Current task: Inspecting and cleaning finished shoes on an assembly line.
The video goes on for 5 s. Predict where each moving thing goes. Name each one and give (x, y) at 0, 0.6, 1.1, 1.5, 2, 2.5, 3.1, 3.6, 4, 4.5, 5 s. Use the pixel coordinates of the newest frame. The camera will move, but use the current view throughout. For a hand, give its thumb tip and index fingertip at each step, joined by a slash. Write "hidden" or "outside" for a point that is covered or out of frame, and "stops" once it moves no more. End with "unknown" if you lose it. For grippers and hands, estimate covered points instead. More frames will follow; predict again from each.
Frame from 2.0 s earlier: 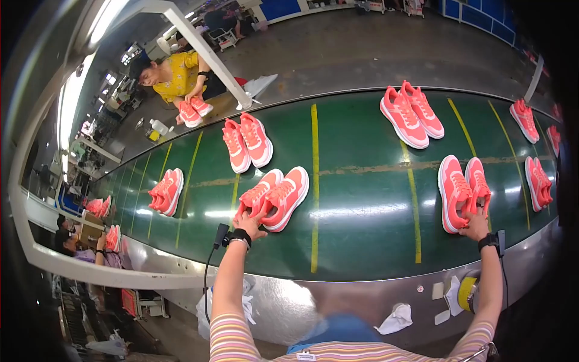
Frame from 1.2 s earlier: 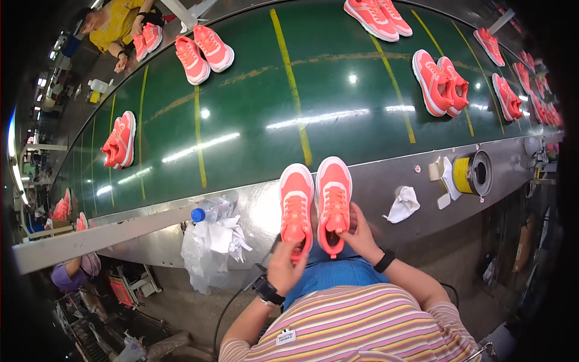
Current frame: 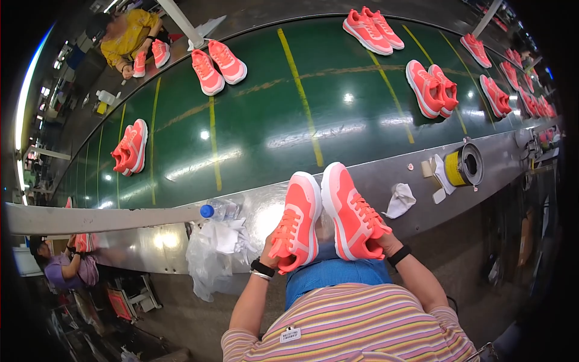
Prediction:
coral sneaker with white sole (left foot): (297, 220) (289, 221) (285, 220) (283, 217) (292, 220) (288, 221) (281, 208) (278, 196) (275, 192) (283, 196) (276, 207)
coral sneaker with white sole (right foot): (351, 213) (350, 211) (340, 211) (330, 210) (332, 213) (338, 210) (339, 196) (330, 184) (316, 182) (319, 191) (326, 197)
left hand: (286, 237)/(289, 224) (286, 241)/(271, 214) (286, 243)/(269, 217) (281, 243)/(268, 219) (275, 225)/(269, 215) (264, 218)/(281, 223) (255, 207)/(274, 209) (257, 194)/(276, 188) (260, 193)/(276, 185) (292, 221)/(285, 204) (271, 231)/(275, 220)
right hand: (364, 227)/(359, 214) (362, 233)/(369, 202) (350, 238)/(357, 209) (339, 239)/(348, 213) (343, 219)/(344, 201) (352, 201)/(343, 202) (357, 182)/(345, 190) (350, 168)/(335, 169) (337, 168)/(320, 168) (318, 215)/(324, 194) (337, 213)/(330, 204)

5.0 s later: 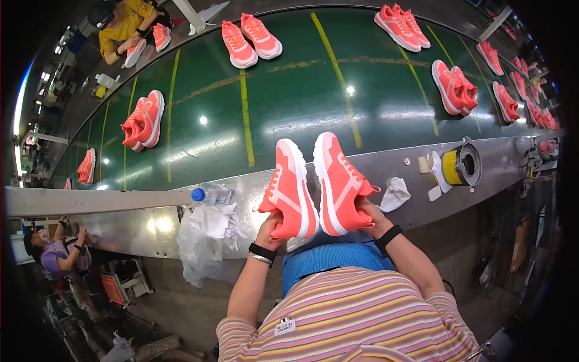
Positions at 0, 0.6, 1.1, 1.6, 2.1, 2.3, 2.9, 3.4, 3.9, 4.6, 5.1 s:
coral sneaker with white sole (right foot): (341, 185) (342, 184) (345, 185) (347, 187) (337, 183) (327, 198) (361, 248) (357, 252) (353, 255) (361, 255) (362, 252)
white cleaning cloth: (394, 195) (394, 195) (394, 195) (394, 195) (394, 195) (400, 191) (409, 184) (407, 198) (400, 213) (387, 216) (394, 214)
left hand: (283, 216)/(287, 205) (280, 216)/(283, 203) (276, 217)/(277, 203) (268, 215)/(253, 198) (310, 214)/(307, 198) (296, 218)/(292, 200) (340, 244)/(340, 226) (339, 252)/(343, 232) (335, 259)/(339, 236) (345, 260)/(348, 232) (346, 261)/(349, 233)
right hand: (352, 200)/(344, 191) (356, 198)/(345, 193) (358, 197)/(346, 194) (355, 202)/(342, 198) (340, 228)/(337, 212) (392, 194)/(397, 183) (389, 236)/(385, 233) (373, 243)/(371, 242) (373, 245)/(373, 241) (357, 233)/(357, 231) (367, 233)/(364, 230)

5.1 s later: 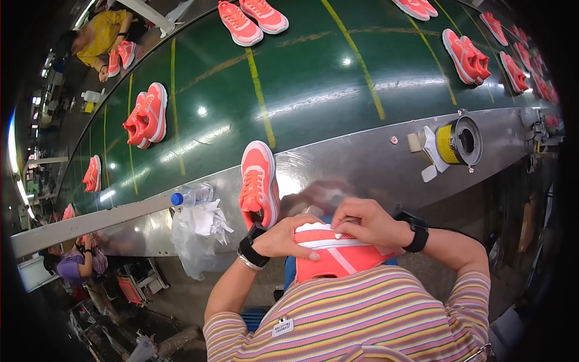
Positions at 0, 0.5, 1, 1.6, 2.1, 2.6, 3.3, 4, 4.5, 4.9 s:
coral sneaker with white sole (right foot): (337, 250) (339, 250) (342, 248) (359, 232) (371, 228) (357, 240) (343, 252) (330, 256) (331, 249) (330, 246)
white cleaning cloth: (341, 232) (342, 223) (344, 218) (470, 161) (472, 164) (372, 216) (308, 226) (345, 221) (351, 224) (345, 236)
left hand: (317, 260)/(325, 228) (314, 261)/(321, 228) (320, 259)/(324, 225) (319, 246)/(323, 213) (338, 240)/(338, 207) (335, 248)/(340, 212) (321, 259)/(326, 222) (318, 278)/(316, 211) (336, 276)/(320, 216) (342, 271)/(323, 221)
right hand: (340, 231)/(336, 228) (336, 231)/(336, 228) (336, 227)/(340, 225) (472, 148)/(472, 147) (478, 148)/(478, 147) (371, 217)/(364, 214) (308, 225)/(302, 221) (358, 244)/(356, 240) (360, 252)/(358, 247) (342, 258)/(343, 250)

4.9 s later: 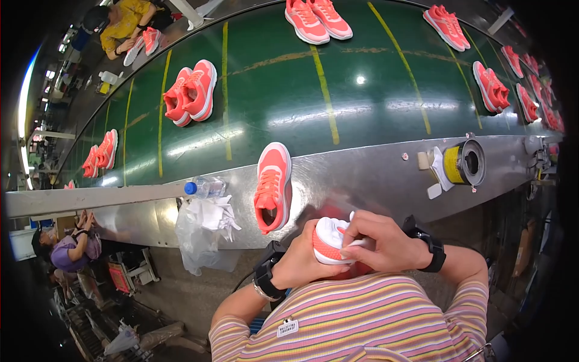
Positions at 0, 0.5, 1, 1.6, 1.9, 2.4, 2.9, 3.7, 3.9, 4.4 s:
coral sneaker with white sole (left foot): (273, 186) (273, 186) (273, 186) (273, 186) (273, 186) (273, 186) (278, 187) (305, 148) (318, 131) (352, 130)
coral sneaker with white sole (right foot): (337, 244) (343, 236) (339, 247) (352, 230) (348, 192) (329, 185) (331, 176) (344, 165) (357, 152) (391, 145)
white cleaning cloth: (355, 231) (381, 179) (353, 206) (400, 197) (410, 185) (395, 188) (385, 194) stops
left hand: (347, 269)/(330, 222) (306, 227)/(306, 209) (313, 234)/(317, 224) (314, 221)/(322, 216) (310, 208)/(327, 203) (290, 234)/(292, 229) (275, 212)/(279, 199) (273, 146)/(316, 160) (282, 132)/(327, 146) (332, 148)/(357, 140)
right hand: (349, 253)/(351, 245) (380, 172)/(380, 174) (360, 240)/(360, 238) (405, 195)/(403, 193) (411, 163)/(410, 164) (374, 194)/(375, 178) (317, 224)/(298, 205) (321, 126)/(320, 142) (337, 102)/(332, 124) (399, 120)/(382, 133)

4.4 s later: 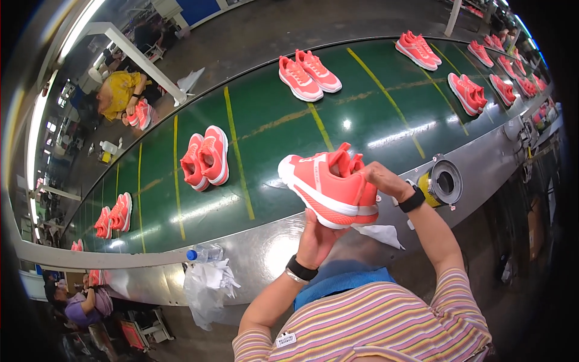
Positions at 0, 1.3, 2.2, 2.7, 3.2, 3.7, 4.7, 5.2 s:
coral sneaker with white sole (left foot): (321, 188) (347, 154) (357, 120) stops
coral sneaker with white sole (right foot): (360, 193) (379, 152) (380, 117) stops
coral sneaker with white sole (left foot): (194, 162) (194, 162) (201, 162) (243, 240) (252, 246) (247, 258) (243, 267) (235, 265)
coral sneaker with white sole (right foot): (214, 156) (214, 156) (222, 157) (275, 244) (281, 246) (291, 252) (288, 259) (281, 258)
left hand: (306, 208)/(330, 195) (341, 189)/(337, 180) (231, 188)/(220, 180) (284, 298)/(278, 282) (260, 266)/(257, 252) (252, 272)/(256, 263) (245, 281)/(244, 265) (248, 283)/(237, 263)
right hand: (361, 169)/(352, 184) (375, 166)/(371, 154) (361, 191)/(368, 168) (343, 228)/(341, 222) (299, 261)/(307, 241) (319, 262)/(318, 251) (321, 269)/(320, 243) (318, 275)/(316, 244)

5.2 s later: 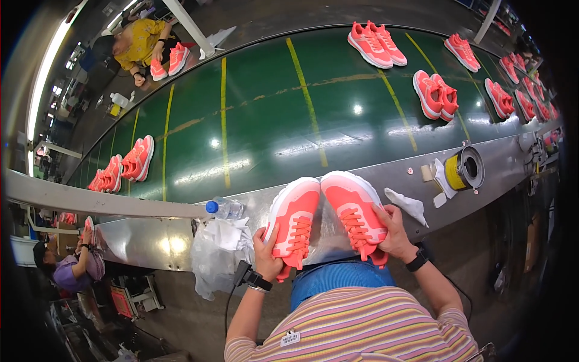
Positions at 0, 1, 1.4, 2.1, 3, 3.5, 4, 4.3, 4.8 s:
coral sneaker with white sole (left foot): (292, 224) (300, 221) (298, 223) (292, 203) (284, 182) (286, 161) (284, 188) (286, 208) (298, 206)
coral sneaker with white sole (right foot): (356, 214) (343, 210) (349, 208) (355, 187) (333, 168) (340, 148) (356, 166) (358, 185) (364, 185)
left hand: (285, 250)/(277, 225) (282, 225)/(282, 220) (273, 218)/(288, 224) (269, 199)/(286, 193) (268, 189)/(283, 181) (272, 172)/(287, 163) (274, 197)/(301, 182) (273, 212)/(297, 202) (302, 224)/(294, 208)
right hand: (368, 242)/(374, 207) (357, 215)/(355, 201) (367, 197)/(357, 199) (375, 176)/(358, 181) (352, 163)/(334, 161) (353, 152)/(333, 150) (365, 174)/(342, 167) (368, 188)/(345, 186) (364, 196)/(348, 194)

